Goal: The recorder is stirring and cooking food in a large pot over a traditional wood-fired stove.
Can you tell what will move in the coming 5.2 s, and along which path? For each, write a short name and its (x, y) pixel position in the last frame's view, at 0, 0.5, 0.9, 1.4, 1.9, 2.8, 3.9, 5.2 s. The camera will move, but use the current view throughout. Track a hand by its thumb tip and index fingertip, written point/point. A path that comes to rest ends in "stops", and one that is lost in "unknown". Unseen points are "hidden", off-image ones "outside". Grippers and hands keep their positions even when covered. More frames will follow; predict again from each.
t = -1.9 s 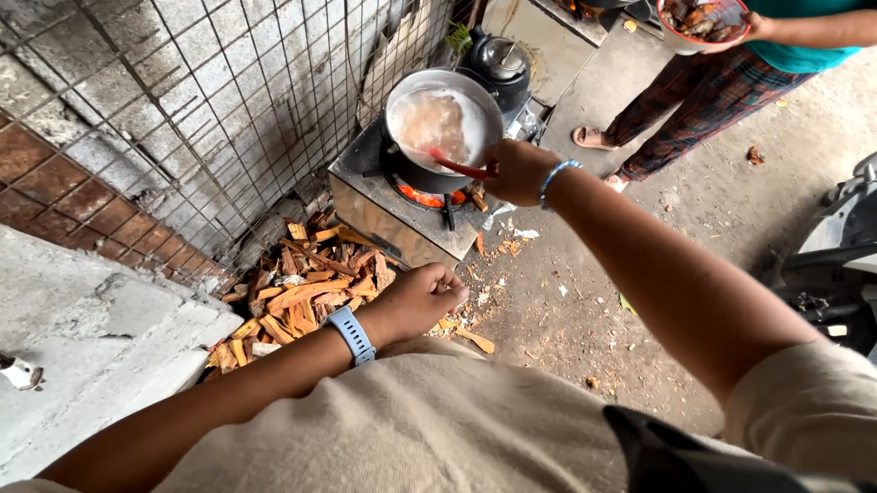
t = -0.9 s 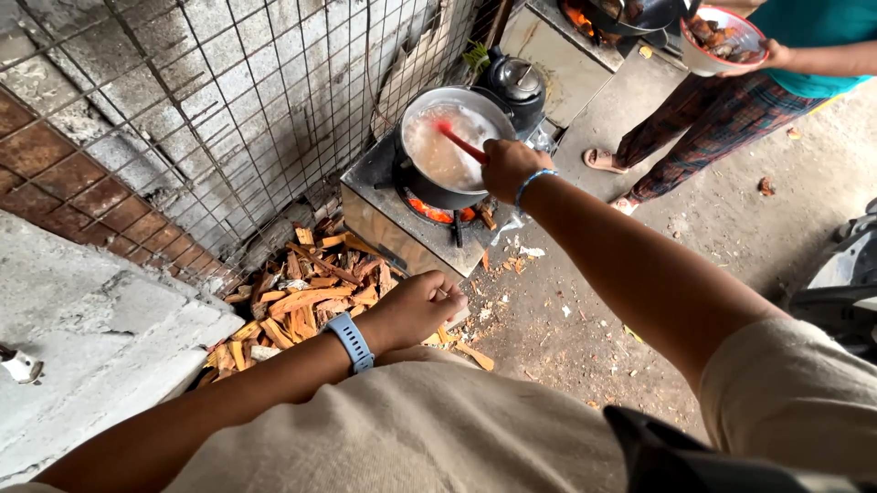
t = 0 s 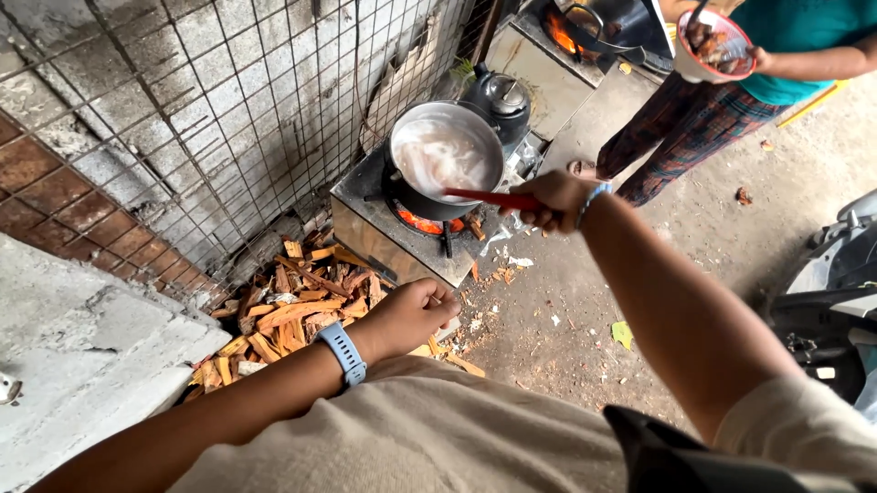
red plastic ladle: (486, 197) (480, 189) (480, 185) (466, 194) (470, 199) (462, 201) (462, 202) (477, 194)
left hand: (457, 308)/(452, 309) (471, 318)/(467, 321) (484, 331)/(479, 337) (451, 328)/(448, 331) (444, 327)/(427, 314) (450, 337)/(441, 334) (454, 338)/(446, 336) (454, 325)/(427, 293)
right hand: (514, 194)/(505, 215) (523, 209)/(501, 230) (483, 245)/(489, 248) (461, 269)/(472, 266) (456, 265)/(464, 271) (454, 271)/(466, 275) (459, 267)/(471, 273) (472, 253)/(481, 262)

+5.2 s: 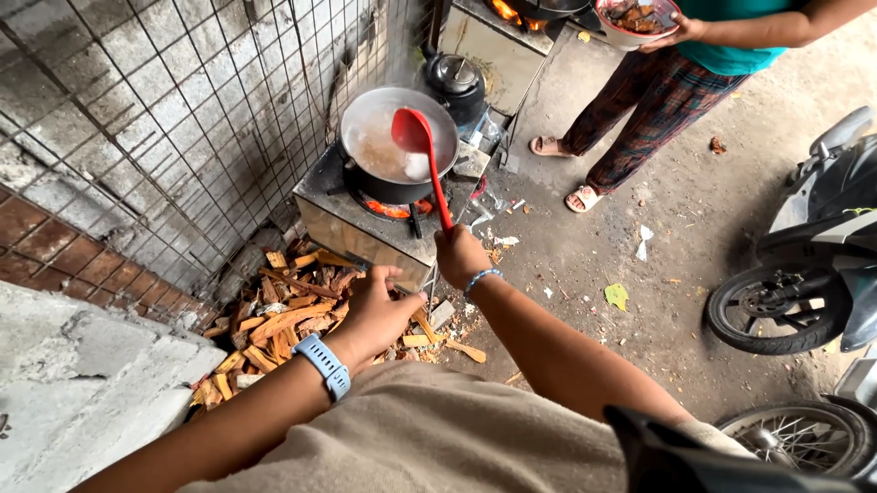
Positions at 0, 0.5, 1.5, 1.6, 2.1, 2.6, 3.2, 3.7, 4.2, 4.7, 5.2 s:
red plastic ladle: (434, 173) (439, 153) (424, 167) (424, 162) (422, 186) (414, 196) (411, 196) (386, 172) (395, 140) (395, 134) (374, 163)
left hand: (425, 297)/(397, 272) (425, 284)/(399, 261) (454, 321)/(437, 301) (449, 330)/(434, 309) (421, 283)/(402, 270) (434, 275)/(416, 265) (432, 235)/(426, 217) (393, 189)/(378, 174) (385, 166)/(375, 167) (378, 158)/(373, 158) (348, 178)/(345, 176)
right hand: (438, 230)/(450, 238) (440, 208)/(448, 220) (433, 202)/(426, 217) (434, 189)/(424, 206) (425, 197)/(410, 207) (418, 210)/(409, 215) (419, 200)/(409, 213) (428, 227)/(417, 233) (441, 246)/(426, 245) stops

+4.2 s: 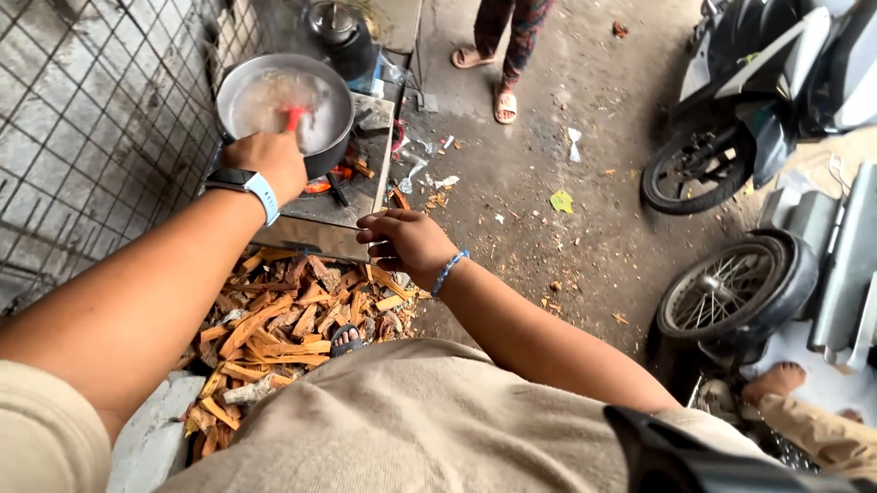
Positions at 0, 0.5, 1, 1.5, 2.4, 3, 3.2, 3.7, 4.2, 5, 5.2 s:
red plastic ladle: (290, 126) (289, 120) (277, 158) (262, 138) (297, 149) (255, 139) (262, 122) (260, 119) (279, 152) (294, 111) (303, 119)
left hand: (290, 157)/(281, 161) (281, 150)/(277, 152) (256, 182)/(254, 181) (240, 159)/(236, 162) (289, 176)/(278, 176) (239, 164)/(232, 159) (244, 150)/(238, 145) (241, 148)/(234, 139) (256, 154)/(250, 156) (290, 140)/(272, 129) (289, 150)/(279, 140)
right hand: (374, 219)/(360, 223) (371, 219)/(356, 224) (367, 219)/(354, 224) (373, 219)/(359, 223) (371, 219)/(359, 224) (365, 215)/(352, 220) (374, 216)/(360, 220) (374, 218)/(361, 223) (375, 217)/(361, 220) (395, 219)/(383, 222) (393, 216)/(381, 222)

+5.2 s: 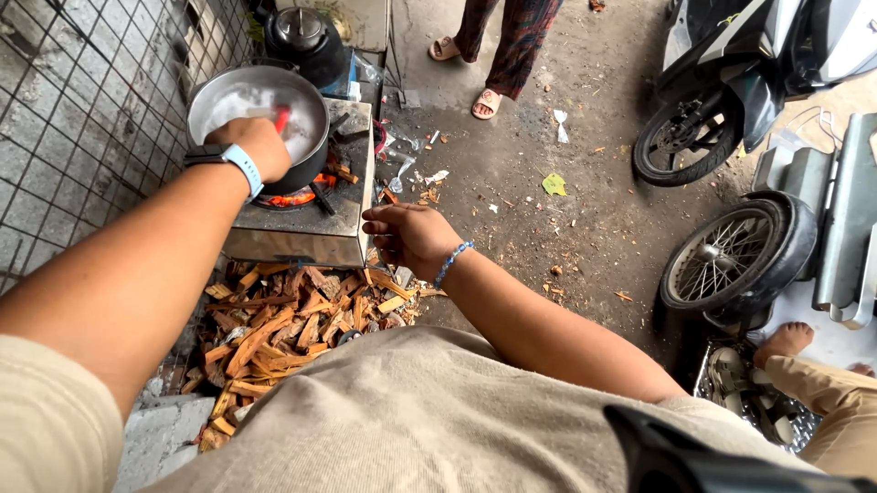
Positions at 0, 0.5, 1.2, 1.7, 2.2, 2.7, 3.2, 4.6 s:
red plastic ladle: (279, 125) (278, 156) (255, 129) (256, 131) (272, 158) (285, 120) (278, 130) (257, 177)
left hand: (270, 157)/(259, 148) (256, 176)/(245, 173) (235, 147)/(233, 147) (237, 142)/(232, 141) (256, 153)/(238, 143) (271, 137)/(264, 134) (262, 147)/(257, 148) (268, 236)/(286, 245)
right hand: (378, 210)/(366, 217) (374, 209)/(362, 215) (383, 212)/(373, 218) (367, 219)/(357, 224) (367, 218)/(356, 224) (384, 216)/(376, 228) (378, 224)/(368, 228) (381, 244)/(371, 251)

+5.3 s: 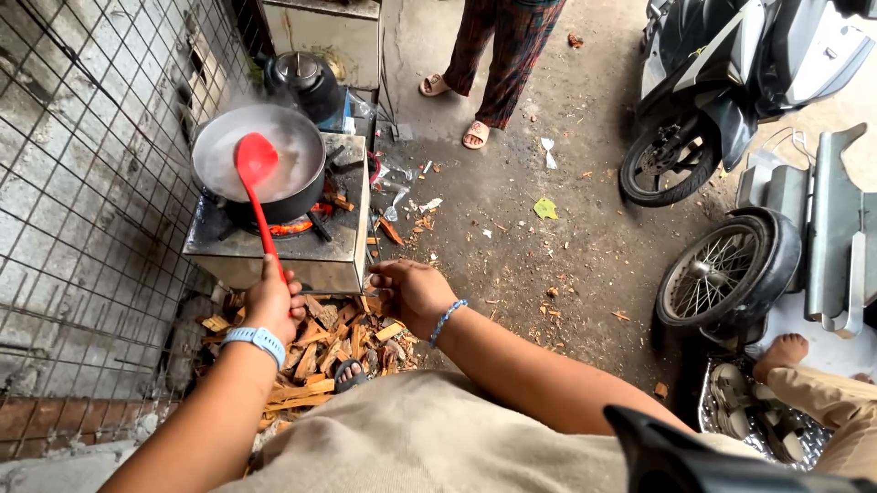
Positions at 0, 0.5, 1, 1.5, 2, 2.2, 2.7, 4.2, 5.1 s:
left hand: (267, 255)/(290, 277) (265, 256)/(287, 280) (264, 261)/(288, 285) (265, 261)/(289, 283) (265, 261)/(290, 281) (264, 261)/(290, 281) (267, 253)/(295, 274) (286, 251)/(308, 258) (292, 243)/(318, 254)
right hand: (383, 267)/(373, 271) (400, 249)/(381, 264) (389, 258)/(373, 271) (386, 262)/(372, 273) (384, 260)/(369, 270) (379, 260)/(366, 271) (371, 233)/(354, 247) (383, 110)/(394, 114) (369, 154)/(394, 178)

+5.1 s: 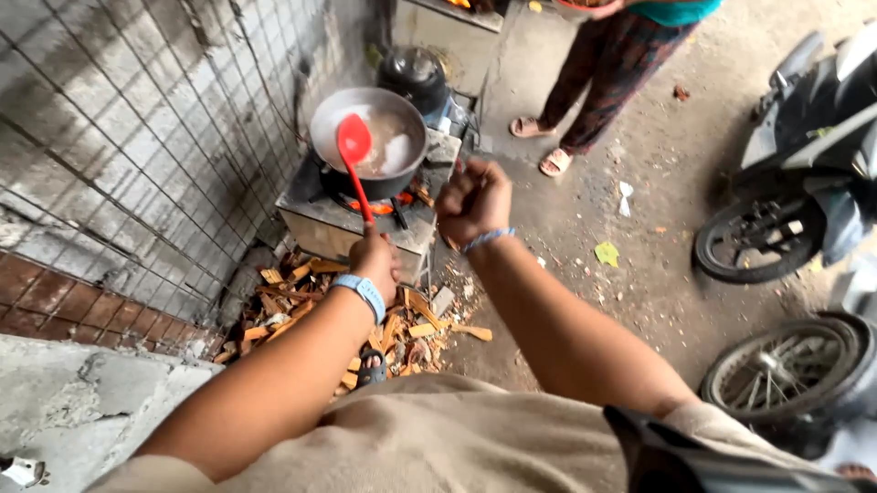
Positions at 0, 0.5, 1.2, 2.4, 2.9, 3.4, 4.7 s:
red plastic ladle: (355, 177) (346, 178) (346, 172) (365, 126) (349, 131) (339, 157) (380, 157)
left hand: (367, 222)/(386, 239) (358, 212)/(380, 231) (345, 216)/(360, 239) (334, 140)/(320, 122) (319, 126)/(320, 123) (318, 156)/(311, 147) (354, 170)/(355, 167)
right hand: (471, 162)/(486, 192) (749, 145)/(734, 183) (476, 231)/(482, 258) (470, 230)/(474, 253) (468, 230)/(473, 253) (457, 229)/(463, 253) (464, 233)/(469, 256)

